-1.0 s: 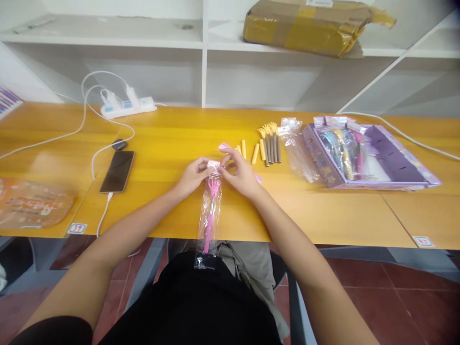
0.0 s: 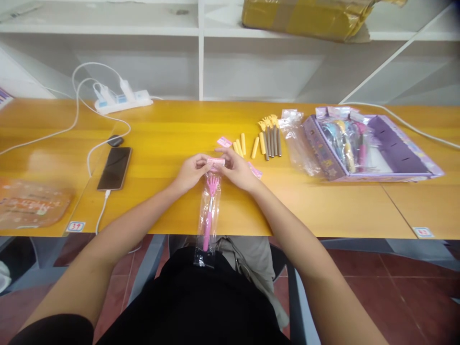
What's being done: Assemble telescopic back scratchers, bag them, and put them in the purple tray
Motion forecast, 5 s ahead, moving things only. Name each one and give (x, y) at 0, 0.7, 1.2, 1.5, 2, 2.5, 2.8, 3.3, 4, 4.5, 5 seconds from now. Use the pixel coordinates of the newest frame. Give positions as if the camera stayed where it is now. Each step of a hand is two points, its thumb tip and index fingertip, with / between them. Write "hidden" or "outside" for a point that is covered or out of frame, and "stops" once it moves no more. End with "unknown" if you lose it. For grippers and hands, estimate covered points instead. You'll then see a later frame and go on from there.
pink back scratcher in clear bag: (208, 210) (218, 193) (273, 116) outside (371, 141) (377, 144) stops
yellow telescopic back scratcher: (265, 140) (265, 140) (265, 140) (265, 140) (265, 140) (265, 140) (265, 140) (260, 128) (263, 129) (265, 135) (228, 165)
yellow telescopic back scratcher: (270, 138) (270, 138) (270, 138) (270, 138) (270, 138) (270, 138) (270, 138) (270, 138) (270, 138) (261, 126) (253, 128)
left hand: (215, 165)/(212, 162) (219, 166)/(215, 159) (196, 142)/(202, 146) (202, 146)/(206, 149) (205, 149)/(208, 152) (205, 152)/(207, 155) (206, 154)/(208, 156) (207, 156)/(210, 157) stops
right hand: (214, 165)/(214, 152) (219, 155)/(222, 143) (265, 135)/(266, 121) (454, 93)/outside (379, 138)/(381, 131) (268, 138)/(275, 140) (263, 136)/(273, 134) (260, 138)/(270, 136) (261, 136)/(268, 135) (262, 141)/(265, 146) (221, 148)/(226, 162)

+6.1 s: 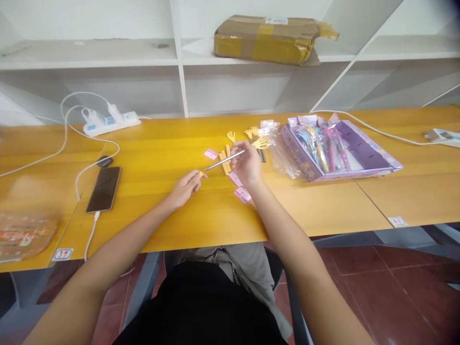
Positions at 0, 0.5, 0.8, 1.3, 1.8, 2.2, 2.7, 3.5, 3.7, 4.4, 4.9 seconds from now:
yellow telescopic back scratcher: (234, 156) (229, 161) (229, 163) (228, 163) (227, 160) (226, 161) (225, 162) (224, 162) (224, 162) stops
right hand: (247, 135)/(233, 147) (247, 136)/(229, 152) (246, 137)/(226, 152) (244, 140)/(223, 153) (252, 133)/(232, 144) (249, 135)/(232, 148) (247, 136)/(231, 149) (244, 139)/(230, 151) (244, 139)/(229, 151) (240, 142)/(227, 155) (239, 144)/(225, 158)

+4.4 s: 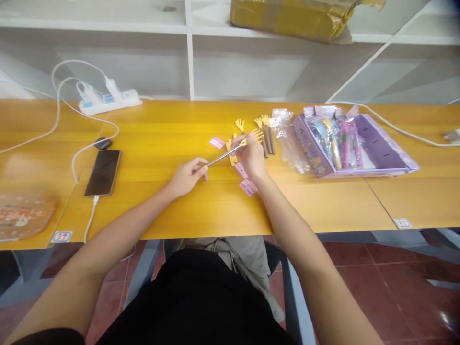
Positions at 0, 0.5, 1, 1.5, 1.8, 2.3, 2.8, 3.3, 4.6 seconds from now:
yellow telescopic back scratcher: (229, 152) (228, 153) (225, 155) (223, 156) (221, 157) (218, 158) (220, 155) (216, 167) (245, 195)
left hand: (208, 167)/(208, 166) (208, 168)/(208, 166) (208, 168)/(208, 166) (207, 168)/(208, 166) (207, 168)/(208, 166) (207, 167)/(207, 165) (208, 166)/(210, 168) (205, 170)/(201, 172) (149, 190)/(147, 189)
right hand: (252, 129)/(234, 144) (250, 132)/(232, 146) (242, 137)/(228, 150) (239, 139)/(225, 152) (238, 139)/(223, 153) (236, 141)/(220, 156) (237, 137)/(220, 150) (233, 167)/(230, 167) (347, 210)/(341, 200)

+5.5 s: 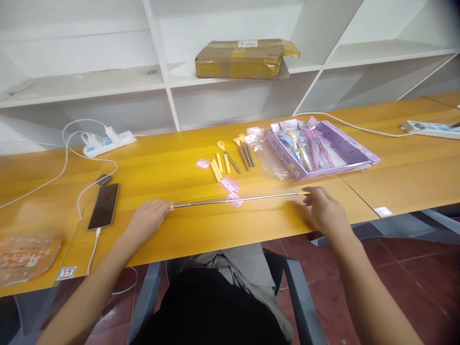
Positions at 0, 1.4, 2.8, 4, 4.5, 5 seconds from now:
yellow telescopic back scratcher: (237, 199) (215, 209) (232, 211) (214, 218) (220, 200) (227, 215)
yellow handle sleeve: (170, 207) (192, 213) (144, 220) (198, 220) (141, 206) (145, 221)
left hand: (170, 208)/(171, 206) (193, 216)/(189, 216) (149, 221)/(142, 224) (199, 223)/(194, 227) (137, 210)/(140, 214) (138, 223)/(139, 227)
right hand: (301, 199)/(300, 191) (248, 208)/(238, 197) (327, 206)/(322, 199) (241, 217)/(235, 209) (311, 201)/(301, 187) (320, 212)/(308, 204)

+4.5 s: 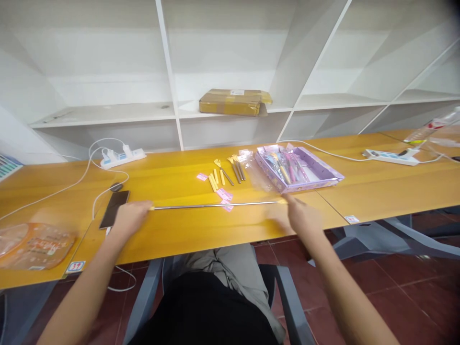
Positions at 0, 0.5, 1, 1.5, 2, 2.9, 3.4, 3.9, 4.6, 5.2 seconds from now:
yellow telescopic back scratcher: (217, 205) (223, 220) (223, 215) (212, 213) (208, 190) (197, 180) (196, 185) (195, 180) (205, 176) (200, 186)
yellow handle sleeve: (150, 208) (151, 223) (158, 220) (177, 208) (196, 196) (191, 191) (189, 197) (189, 193) hidden hidden
clear plastic bag: (254, 172) (254, 172) (254, 172) (254, 172) (254, 172) (254, 170) (196, 168) (182, 177) (161, 178) (152, 176)
left hand: (147, 211)/(148, 215) (145, 223)/(145, 228) (158, 221)/(158, 225) (192, 215)/(194, 220) (198, 199)/(197, 204) (194, 190)/(193, 192) (198, 200)/(198, 195) (197, 193)/(195, 195) (176, 178)/(174, 184) (173, 177)/(172, 182)
right hand: (292, 208)/(284, 197) (302, 219)/(293, 213) (287, 214)/(285, 208) (234, 211)/(232, 213) (238, 185)/(241, 181) (260, 172)/(260, 172) (201, 177)/(197, 174) (201, 179)/(202, 180) (206, 178)/(206, 183) (203, 188)/(206, 194)

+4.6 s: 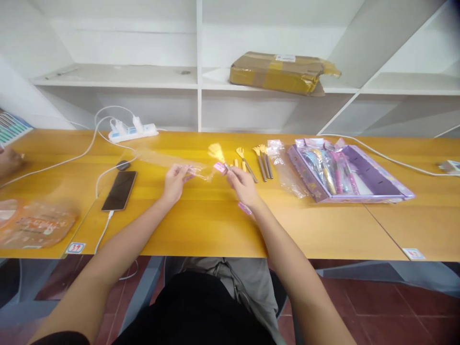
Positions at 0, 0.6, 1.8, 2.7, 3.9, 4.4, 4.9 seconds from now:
yellow telescopic back scratcher: (226, 167) (217, 178) (202, 175) (195, 176) (185, 169) (187, 169) (190, 168)
yellow handle sleeve: hidden hidden (216, 182) (210, 186) (204, 178) (204, 178) (200, 179)
clear plastic bag: (171, 163) (160, 159) (182, 166) (183, 168) (179, 165) (183, 167) (188, 164)
left hand: (189, 165)/(186, 171) (186, 163)/(184, 168) (188, 165)/(186, 169) (200, 176)/(200, 179) (203, 177)/(200, 178) (200, 174)/(199, 177) (207, 182)/(206, 182)
right hand: (228, 170)/(225, 176) (220, 181)/(223, 189) (218, 184)/(215, 172) (216, 199)/(212, 179) (212, 183)/(214, 182) (213, 186)/(213, 186) (212, 188)/(207, 190)

